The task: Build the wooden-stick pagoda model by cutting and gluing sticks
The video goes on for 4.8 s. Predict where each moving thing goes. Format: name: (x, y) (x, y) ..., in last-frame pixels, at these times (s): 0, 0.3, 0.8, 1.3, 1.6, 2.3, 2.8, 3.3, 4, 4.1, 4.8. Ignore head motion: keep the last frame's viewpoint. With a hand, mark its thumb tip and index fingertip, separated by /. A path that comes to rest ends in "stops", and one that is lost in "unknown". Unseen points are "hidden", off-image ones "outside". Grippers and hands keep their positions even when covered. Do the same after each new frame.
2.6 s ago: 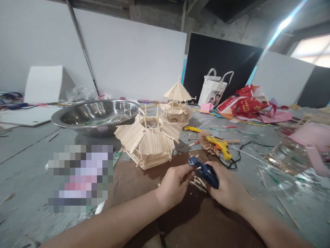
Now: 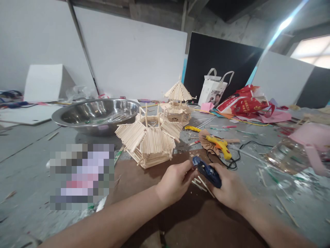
left hand: (197, 172)/(197, 176) (193, 173)/(201, 173) (198, 170)/(194, 181) (197, 173)/(196, 183) (198, 174)/(195, 184) (196, 172)/(197, 179) (195, 172)/(199, 180) (193, 174)/(197, 182) (195, 173)/(196, 183) (196, 173)/(196, 182) (198, 173)/(195, 184)

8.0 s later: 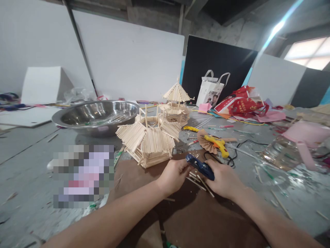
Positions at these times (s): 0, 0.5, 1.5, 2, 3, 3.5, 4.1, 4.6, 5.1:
left hand: (192, 167)/(194, 175) (194, 169)/(194, 175) (197, 169)/(189, 182) (197, 171)/(188, 183) (191, 168)/(197, 170) (193, 168)/(198, 169) (194, 170)/(201, 170) (194, 171)/(200, 174) (193, 171)/(194, 179)
right hand: (208, 176)/(204, 170) (208, 178)/(199, 164) (206, 177)/(200, 164) (206, 178)/(201, 166) (208, 177)/(200, 162) (207, 177)/(200, 164) (206, 177)/(200, 164) (206, 177)/(201, 164) (206, 177)/(203, 166)

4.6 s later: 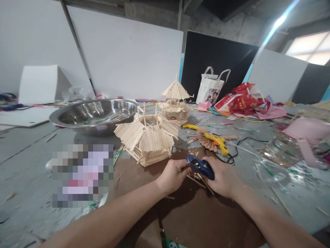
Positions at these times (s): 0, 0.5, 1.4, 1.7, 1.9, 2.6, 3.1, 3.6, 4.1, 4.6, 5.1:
blue ratchet cutter: (201, 167) (201, 167) (200, 166) (200, 166) (200, 166) (200, 166) (205, 158) (201, 165) (205, 171) stops
short wooden stick: (189, 165) (188, 166) (189, 163) (188, 164) (188, 164) (187, 164) (192, 164) (189, 152) (157, 126) (151, 113) (148, 113)
left hand: (194, 169)/(199, 172) (193, 169)/(194, 177) (192, 168)/(193, 179) (192, 169)/(192, 179) (192, 170)/(193, 179) (193, 168)/(193, 177) (195, 166)/(192, 176) (190, 155)/(195, 156) (158, 126)/(157, 128) (150, 114)/(148, 116) (148, 117)/(148, 114)
right hand: (206, 175)/(201, 162) (206, 175)/(202, 164) (205, 174)/(200, 161) (206, 175)/(201, 162) (207, 174)/(202, 164) (207, 174)/(204, 166) (209, 167)/(209, 160) (200, 172)/(204, 160) (195, 144)/(190, 138) (153, 114)/(153, 114) (151, 115)/(152, 118)

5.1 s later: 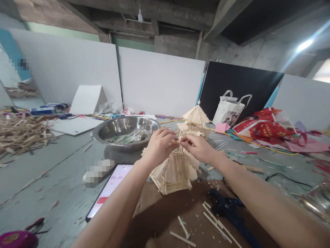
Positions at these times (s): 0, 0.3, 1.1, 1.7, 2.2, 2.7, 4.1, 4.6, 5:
blue ratchet cutter: (230, 209) (230, 209) (230, 209) (230, 209) (230, 209) (230, 209) (231, 206) (242, 170) (230, 161)
short wooden stick: (178, 141) (176, 144) (178, 143) (179, 143) (180, 144) (182, 143) (201, 159) (209, 162) (209, 167)
left hand: (178, 145)/(178, 141) (177, 146)/(176, 142) (177, 144)/(176, 143) (178, 144)/(178, 143) (178, 145)/(178, 144) (179, 145)/(179, 144) (204, 162)/(205, 167) (211, 166)/(212, 176) (212, 170)/(211, 181)
right hand: (181, 144)/(181, 146) (182, 144)/(180, 146) (182, 146)/(180, 143) (182, 146)/(180, 143) (182, 146)/(181, 144) (184, 147)/(184, 146) (246, 223)/(241, 220) (248, 187)/(243, 182) (232, 179)/(219, 167)

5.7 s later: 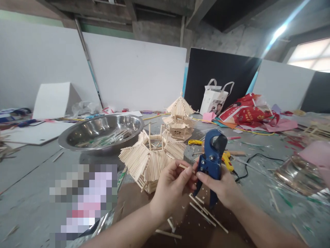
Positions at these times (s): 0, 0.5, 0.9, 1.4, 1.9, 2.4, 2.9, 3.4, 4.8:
blue ratchet cutter: (213, 160) (214, 161) (212, 160) (198, 163) (197, 165) (197, 165) (196, 165) (202, 156) (195, 198)
short wooden stick: (186, 167) (188, 167) (194, 169) (187, 161) (187, 162) (184, 164) (184, 162) (181, 156) (158, 142)
left hand: (193, 168)/(190, 171) (193, 170)/(191, 169) (194, 173)/(196, 176) (184, 165)/(189, 166) (181, 167)/(189, 166) (184, 167)/(186, 177) (185, 166)/(189, 171) (179, 159)/(181, 160) (157, 143)/(159, 141)
right hand: (198, 173)/(197, 168) (198, 172)/(197, 169) (201, 172)/(198, 165) (203, 174)/(197, 154) (203, 175)/(197, 157) (202, 175)/(198, 160) (203, 175)/(198, 163) (205, 165)/(203, 157) (162, 144)/(161, 140)

